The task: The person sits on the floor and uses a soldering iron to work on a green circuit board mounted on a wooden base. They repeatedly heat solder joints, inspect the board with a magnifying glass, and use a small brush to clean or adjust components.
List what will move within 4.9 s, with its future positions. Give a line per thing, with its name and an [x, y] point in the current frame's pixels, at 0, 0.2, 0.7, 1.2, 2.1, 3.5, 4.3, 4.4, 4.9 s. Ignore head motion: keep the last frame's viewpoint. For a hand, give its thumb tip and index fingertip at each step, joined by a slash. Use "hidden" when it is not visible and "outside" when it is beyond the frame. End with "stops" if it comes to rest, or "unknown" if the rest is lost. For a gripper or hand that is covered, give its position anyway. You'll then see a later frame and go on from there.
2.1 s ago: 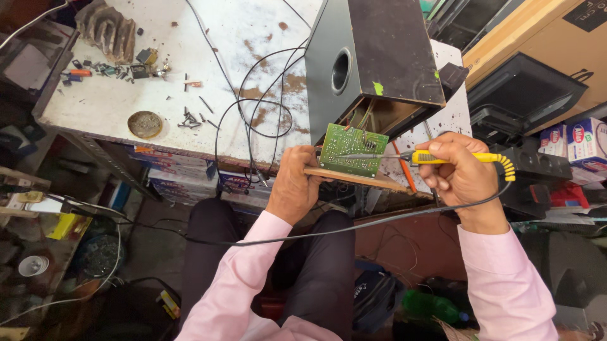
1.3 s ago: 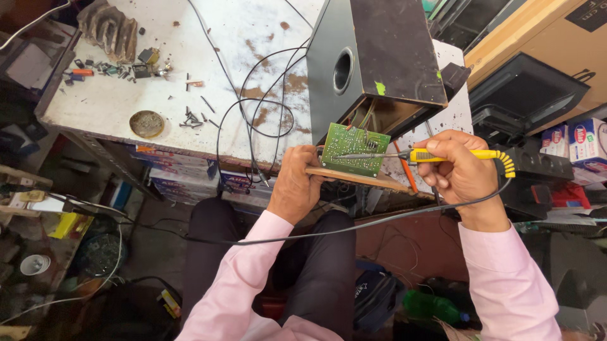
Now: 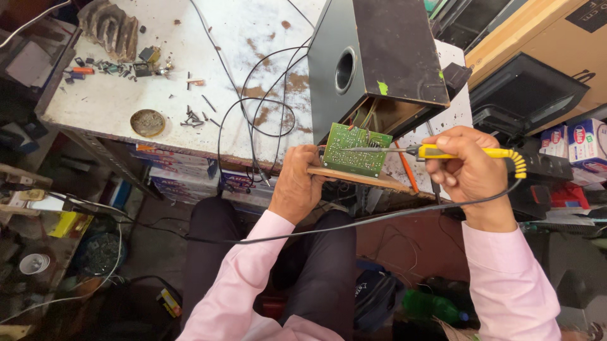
yellow soldering iron: [432, 152] [443, 156] [443, 167] [442, 168] [443, 168] [442, 171] [441, 169] [448, 166] [257, 158]
right hand: [445, 142]/[432, 146] [457, 147]/[444, 150] [456, 159]/[443, 160] [455, 159]/[442, 160] [457, 159]/[443, 161] [456, 160]/[442, 162] [456, 158]/[443, 161] [463, 157]/[449, 159] [234, 163]/[234, 154]

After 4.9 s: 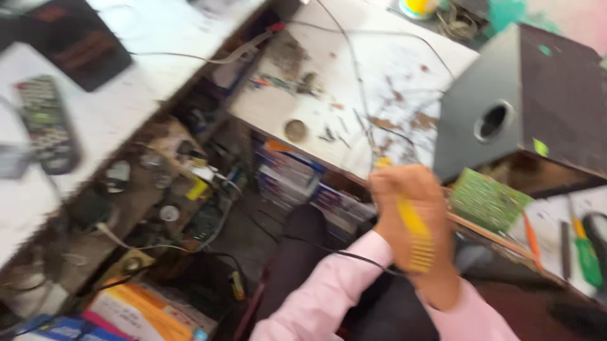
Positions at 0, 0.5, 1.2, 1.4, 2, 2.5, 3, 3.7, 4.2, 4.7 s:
yellow soldering iron: [391, 182] [270, 100] [276, 101] stops
green circuit board on wooden panel: [486, 212] [484, 207] [466, 208] [472, 209] [478, 208] [478, 207] [477, 204] stops
orange toothbrush: [531, 237] [531, 237] [540, 231] [520, 225] [498, 230] [480, 217] [477, 209] [520, 225] [524, 218] [537, 221]
left hand: [433, 200]/[437, 199] [429, 203]/[429, 195] [434, 208]/[431, 202] [432, 209]/[432, 200] [443, 209]/[439, 196] [440, 209]/[437, 196] [437, 208]/[436, 195] [442, 206]/[437, 194] [436, 204]/[433, 194] [437, 200]/[436, 194]
right hand: [382, 181]/[384, 174] [259, 104]/[257, 78] [576, 258]/[568, 257] [542, 239]/[549, 237] [543, 244]/[551, 234] [513, 230]/[520, 218] [510, 218]/[518, 214] [549, 236]/[558, 230] [551, 232]/[562, 227] [564, 232]/[574, 229]

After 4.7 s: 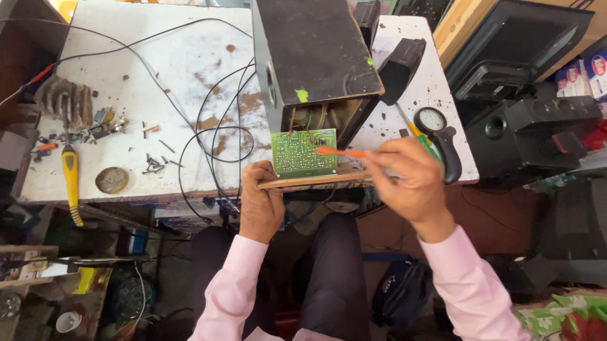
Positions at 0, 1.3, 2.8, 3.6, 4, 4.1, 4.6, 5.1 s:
green circuit board on wooden panel: [306, 165] [307, 165] [315, 161] [350, 160] [328, 161] [329, 159] [362, 171] [368, 173]
orange toothbrush: [355, 154] [342, 124] [405, 154] [394, 149] stops
left hand: [277, 177]/[269, 174] [279, 178]/[269, 174] [293, 182]/[283, 177] [363, 155]/[353, 145] [331, 186]/[322, 174] [333, 189]/[328, 175] [436, 201]/[429, 192] [388, 238]/[391, 207]
right hand: [367, 157]/[370, 152] [327, 139]/[339, 142] [411, 162]/[415, 156] [343, 198]/[383, 159] [327, 187]/[374, 150] [324, 189]/[370, 151] [324, 195]/[353, 172] [361, 215]/[389, 199]

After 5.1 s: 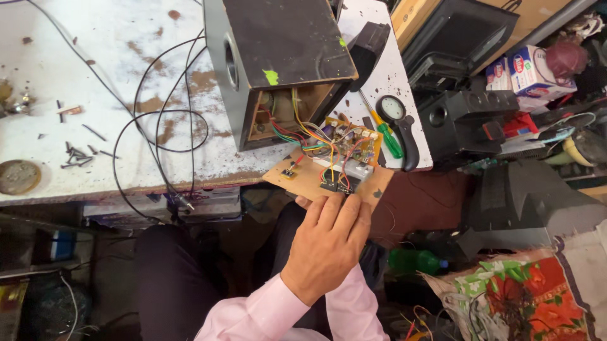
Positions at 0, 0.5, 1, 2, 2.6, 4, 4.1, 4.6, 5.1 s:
green circuit board on wooden panel: [337, 163] [337, 161] [336, 162] [326, 172] [330, 172] [290, 142] [292, 141] [284, 154] [266, 156]
left hand: [362, 231]/[365, 200] [374, 223]/[377, 197] [371, 223]/[375, 198] [332, 234]/[339, 215] [317, 221]/[319, 198] [223, 168]/[221, 166] [228, 171]/[227, 167] [248, 176]/[246, 154] [238, 180]/[227, 158]
right hand: [328, 205]/[354, 188] [326, 212]/[353, 197] [325, 212]/[355, 198] [298, 172]/[333, 165] [304, 192]/[348, 182] [331, 163]/[345, 149] [337, 160]/[349, 148] [329, 172]/[334, 161] [311, 177]/[317, 160]

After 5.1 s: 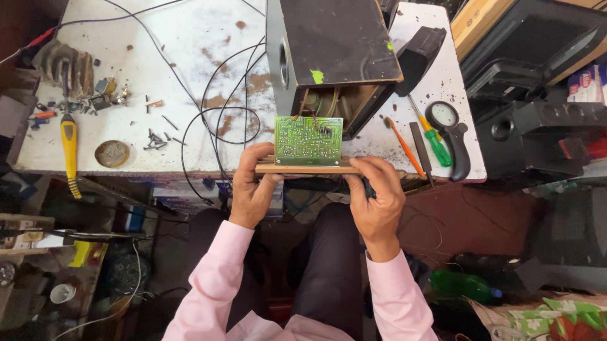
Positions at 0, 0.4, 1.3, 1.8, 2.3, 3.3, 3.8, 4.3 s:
right hand: [349, 174]/[356, 158] [402, 173]/[408, 164] [393, 199]/[393, 200] [380, 199]/[381, 197] [369, 203]/[370, 201] [450, 153]/[454, 148] [447, 135]/[447, 132] [442, 134]/[447, 133]

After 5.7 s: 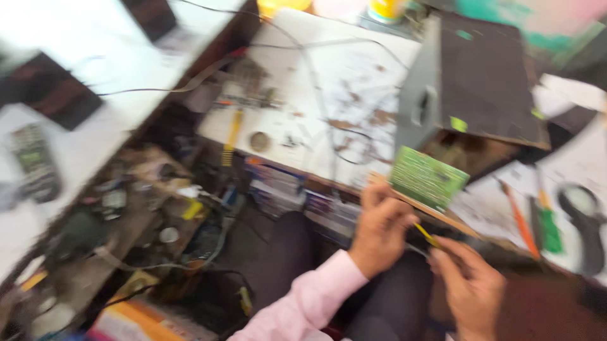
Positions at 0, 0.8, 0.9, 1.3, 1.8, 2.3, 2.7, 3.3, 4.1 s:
small yellow screwdriver: [429, 237] [544, 247] [557, 241] [520, 226] [541, 250] [606, 252] [518, 306] [444, 294] [503, 242]
black magnifying glass: [584, 222] [584, 222] [584, 222] [584, 222] [584, 222] [588, 223] [517, 259] [425, 237] [443, 241]
left hand: [414, 218]/[408, 214] [421, 213]/[373, 165] [423, 214]/[380, 164] [424, 217]/[383, 173] [421, 213]/[384, 175] [414, 212]/[403, 196] [411, 235]/[406, 216] [435, 250]/[440, 225] [450, 252]/[456, 225]
right hand: [442, 257]/[442, 244] [571, 251]/[554, 232] [582, 242]/[557, 228] [495, 218]/[498, 214] [529, 227]/[531, 219] [582, 238]/outside [500, 282]/[526, 270] [435, 279]/[447, 260] [478, 223]/[490, 223]

